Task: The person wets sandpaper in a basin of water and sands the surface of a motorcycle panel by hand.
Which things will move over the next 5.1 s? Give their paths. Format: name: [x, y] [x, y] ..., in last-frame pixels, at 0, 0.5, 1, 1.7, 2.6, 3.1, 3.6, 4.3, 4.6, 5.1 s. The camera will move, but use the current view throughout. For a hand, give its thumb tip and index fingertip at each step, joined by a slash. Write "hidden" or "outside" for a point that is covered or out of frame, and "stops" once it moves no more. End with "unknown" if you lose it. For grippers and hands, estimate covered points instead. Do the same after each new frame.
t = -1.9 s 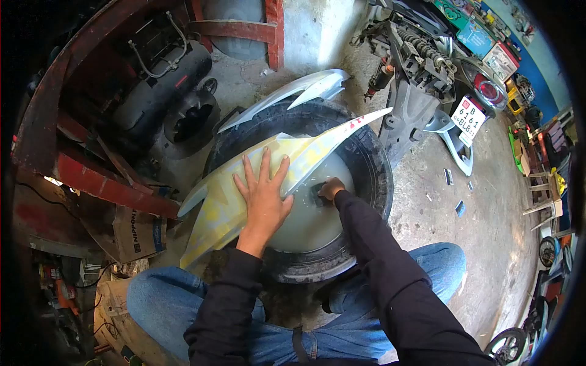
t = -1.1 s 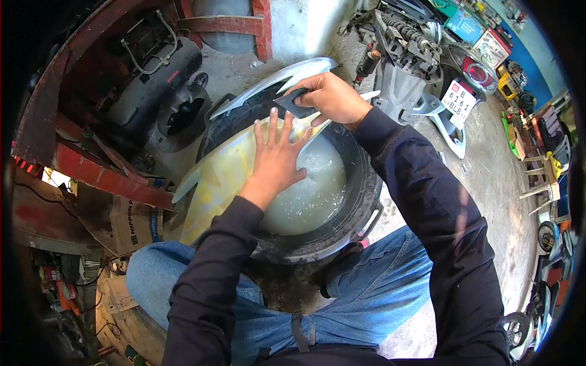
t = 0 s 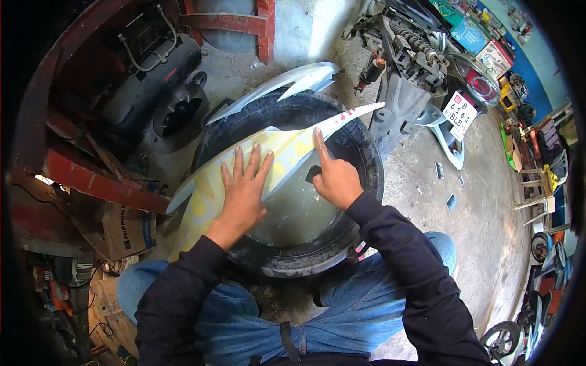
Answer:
dark sandpaper piece: [314, 174] [295, 188] [321, 154] [303, 176] hidden hidden hidden hidden hidden hidden
left hand: [255, 201]/[271, 152] [252, 197]/[269, 148] [250, 192]/[268, 145] stops
right hand: [322, 176]/[322, 128] [306, 186]/[285, 145] [329, 155]/[313, 118] [311, 177]/[289, 142] [319, 152]/[309, 133] [323, 150]/[314, 132] [316, 150]/[311, 133] [311, 151]/[306, 139] [307, 155]/[300, 144] [304, 156]/[297, 145]

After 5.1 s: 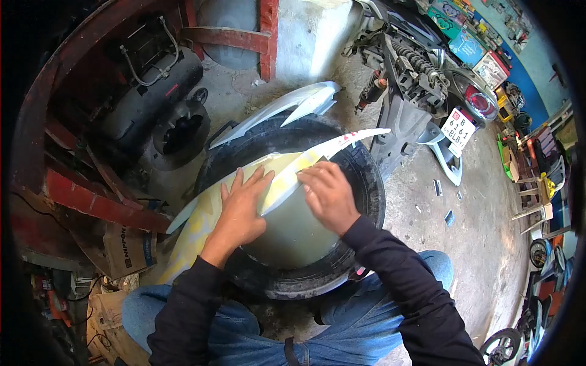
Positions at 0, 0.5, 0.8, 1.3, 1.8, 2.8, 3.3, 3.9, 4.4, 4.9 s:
dark sandpaper piece: hidden [319, 162] [321, 159] [314, 164] [319, 163] [313, 164] [312, 157] [329, 145] [327, 144] [320, 158]
right hand: [309, 186]/[302, 174] [306, 184]/[299, 175] [312, 180]/[308, 173] [308, 187]/[301, 177] [309, 184]/[301, 176] [301, 192]/[294, 176] [300, 181]/[294, 166] [311, 163]/[306, 147] [305, 167]/[302, 153] [301, 184]/[296, 167]

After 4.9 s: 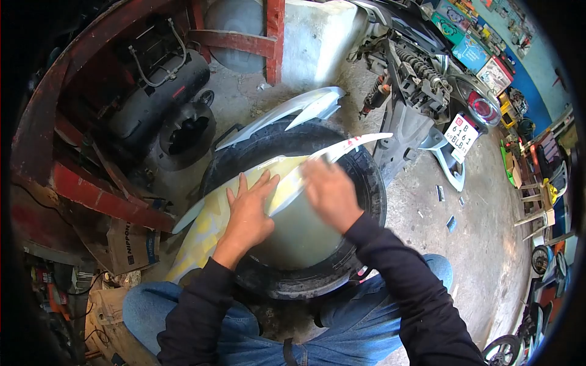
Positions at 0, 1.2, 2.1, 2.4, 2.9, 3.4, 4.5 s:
dark sandpaper piece: [323, 161] [332, 165] [320, 169] [316, 170] [317, 166] hidden [321, 166]
right hand: [305, 186]/[300, 170] [319, 184]/[313, 169] [319, 178]/[314, 164] [303, 192]/[295, 178] [303, 188]/[300, 171] [305, 179]/[300, 164] [308, 185]/[304, 168]

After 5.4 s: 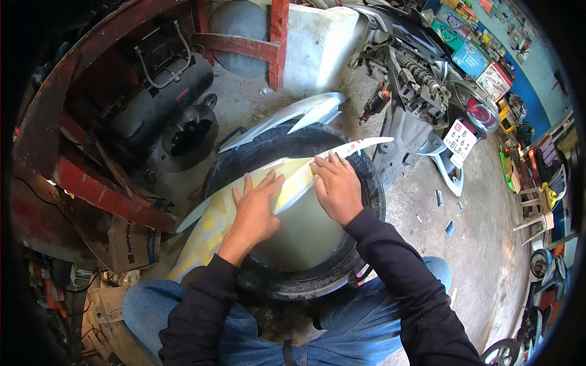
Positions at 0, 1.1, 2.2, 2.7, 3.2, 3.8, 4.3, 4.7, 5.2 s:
right hand: [317, 177]/[313, 164] [306, 190]/[298, 175] [313, 186]/[306, 173] [316, 180]/[313, 162] [308, 186]/[303, 171] [329, 169]/[325, 153] [328, 175]/[325, 155] [326, 181]/[324, 161] [326, 183]/[323, 167]

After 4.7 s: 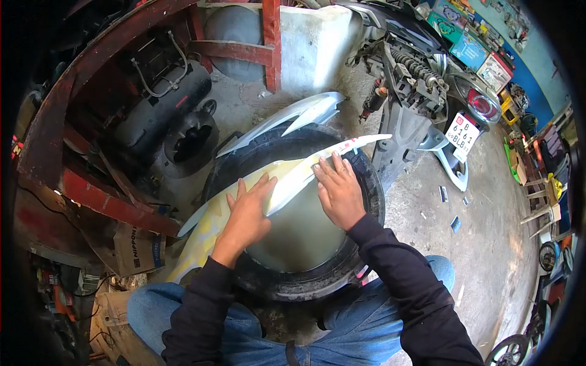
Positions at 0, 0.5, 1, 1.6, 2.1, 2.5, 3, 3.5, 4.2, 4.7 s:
dark sandpaper piece: hidden hidden hidden hidden [297, 193] [322, 194] [315, 211] [300, 233] [329, 190] [323, 201]
right hand: [321, 181]/[318, 162] [321, 184]/[318, 168] [309, 191]/[305, 174] [307, 179]/[302, 165] [292, 211]/[282, 197] [329, 180]/[324, 158] [319, 198]/[311, 159] [303, 221]/[282, 188] [333, 178]/[318, 148] [325, 189]/[313, 155]

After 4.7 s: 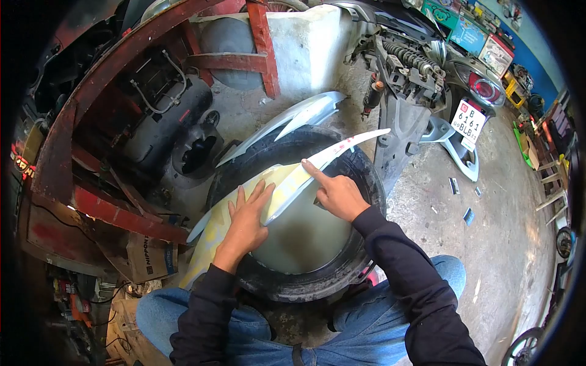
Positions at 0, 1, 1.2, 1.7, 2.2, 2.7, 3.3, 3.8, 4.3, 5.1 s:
dark sandpaper piece: [319, 202] [315, 203] [321, 196] [318, 202] [304, 218] [313, 207] hidden hidden [308, 164] [296, 170]
right hand: [321, 190]/[305, 157] [317, 192]/[297, 169] [324, 185]/[305, 159] [321, 189]/[310, 157] [305, 206]/[289, 173] [317, 194]/[305, 161] [300, 213]/[281, 183] [308, 200]/[294, 169] [321, 142]/[311, 141] [304, 187]/[291, 177]

